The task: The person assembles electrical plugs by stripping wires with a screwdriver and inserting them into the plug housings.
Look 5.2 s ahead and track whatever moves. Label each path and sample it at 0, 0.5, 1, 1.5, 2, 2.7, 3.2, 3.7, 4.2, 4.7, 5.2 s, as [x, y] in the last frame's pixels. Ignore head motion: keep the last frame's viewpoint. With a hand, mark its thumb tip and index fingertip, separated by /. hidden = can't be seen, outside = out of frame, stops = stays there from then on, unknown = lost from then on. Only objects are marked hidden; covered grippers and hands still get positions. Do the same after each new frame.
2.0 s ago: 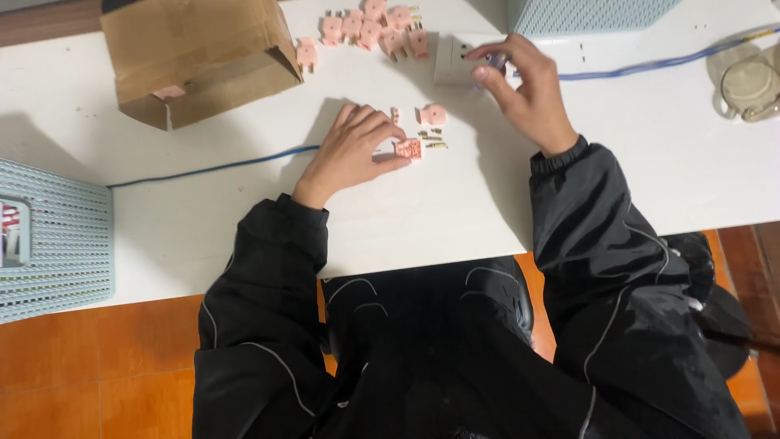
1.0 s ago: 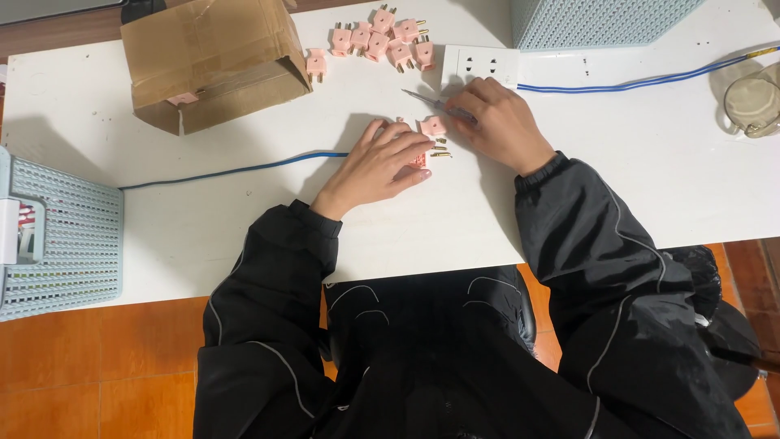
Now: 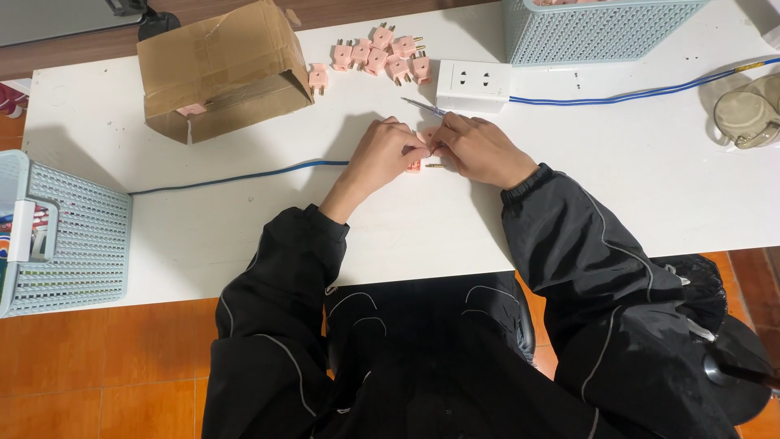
brass plug pin: [430, 150] [427, 132] [421, 124] [417, 129] [418, 130] [420, 147] [422, 158] stops
left hand: [423, 154]/[424, 152] [418, 142]/[420, 135] [408, 131]/[412, 118] [409, 132]/[413, 118] [419, 139]/[419, 125] [418, 151]/[417, 148] [419, 163]/[415, 158] [421, 164]/[417, 162] [420, 163]/[418, 159] [423, 176]/[420, 158] [423, 177]/[421, 158]
right hand: [438, 151]/[442, 149] [436, 130]/[436, 129] [431, 126]/[426, 121] [428, 133]/[422, 129] [425, 133]/[419, 130] [424, 147]/[419, 142] [424, 157]/[423, 153] [427, 161]/[425, 158] stops

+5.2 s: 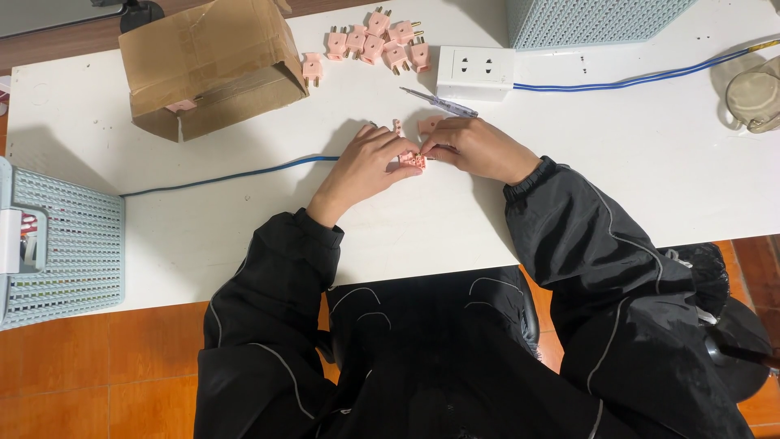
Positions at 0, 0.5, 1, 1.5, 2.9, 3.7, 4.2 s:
brass plug pin: [437, 160] [437, 160] [437, 160] [437, 160] hidden [418, 130] [417, 129]
left hand: [420, 172]/[417, 152] [420, 173]/[417, 154] [420, 172]/[416, 150] [417, 173]/[416, 154] [433, 134]/[427, 137] [411, 136]/[411, 117] [409, 136]/[412, 116]
right hand: [424, 153]/[424, 152] [426, 155]/[426, 151] [425, 152]/[426, 149] [437, 147]/[439, 141] [458, 110]/[449, 103] [424, 131]/[421, 127] [424, 132]/[421, 126]

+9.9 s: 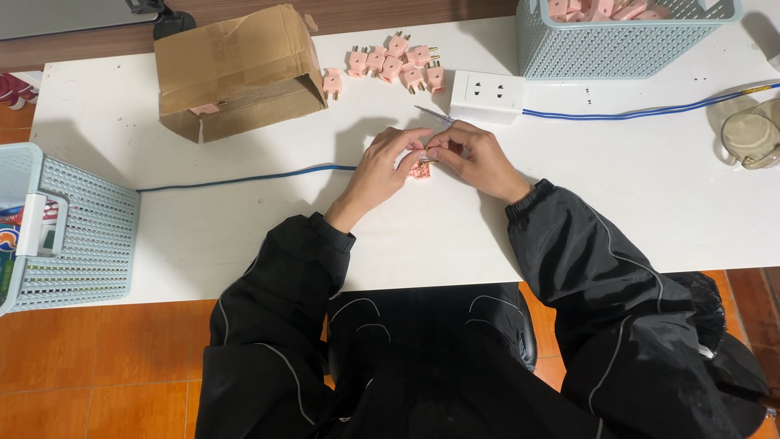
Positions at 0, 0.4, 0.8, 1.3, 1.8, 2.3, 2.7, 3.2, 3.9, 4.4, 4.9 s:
brass plug pin: [427, 149] [427, 149] [426, 149] [426, 149] [426, 149] [425, 149] [426, 149] [425, 148] [423, 146] [422, 154] [421, 177]
left hand: [421, 154]/[430, 134] [421, 154]/[430, 134] [421, 153]/[429, 134] [422, 154]/[429, 134] [420, 154]/[427, 133] [421, 155]/[427, 134] [421, 155]/[427, 134] [421, 155]/[427, 133] [422, 151]/[422, 123] [423, 161]/[420, 124] [417, 181]/[418, 174]
right hand: [430, 154]/[429, 145] [431, 153]/[429, 145] [430, 154]/[429, 145] [431, 153]/[429, 145] [430, 154]/[429, 145] [430, 154]/[429, 145] [430, 154]/[429, 145] [429, 153]/[429, 146] [429, 151]/[426, 146] [424, 157]/[422, 151] [424, 178]/[419, 175]

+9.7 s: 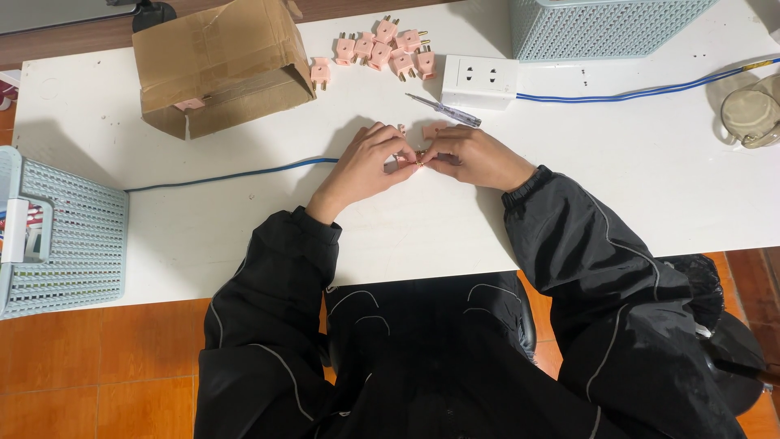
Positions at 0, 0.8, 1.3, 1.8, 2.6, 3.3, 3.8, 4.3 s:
left hand: [417, 169]/[412, 163] [415, 171]/[411, 159] [415, 169]/[415, 154] [416, 169]/[413, 158] [416, 170]/[413, 159] [417, 170]/[414, 158] [416, 172]/[416, 153] [389, 147]/[385, 139]
right hand: [427, 166]/[427, 165] [428, 165]/[428, 164] [427, 165]/[428, 164] [425, 165]/[425, 163] [424, 163]/[420, 162] [430, 164]/[430, 166] [426, 165]/[425, 163] [445, 137]/[437, 128]

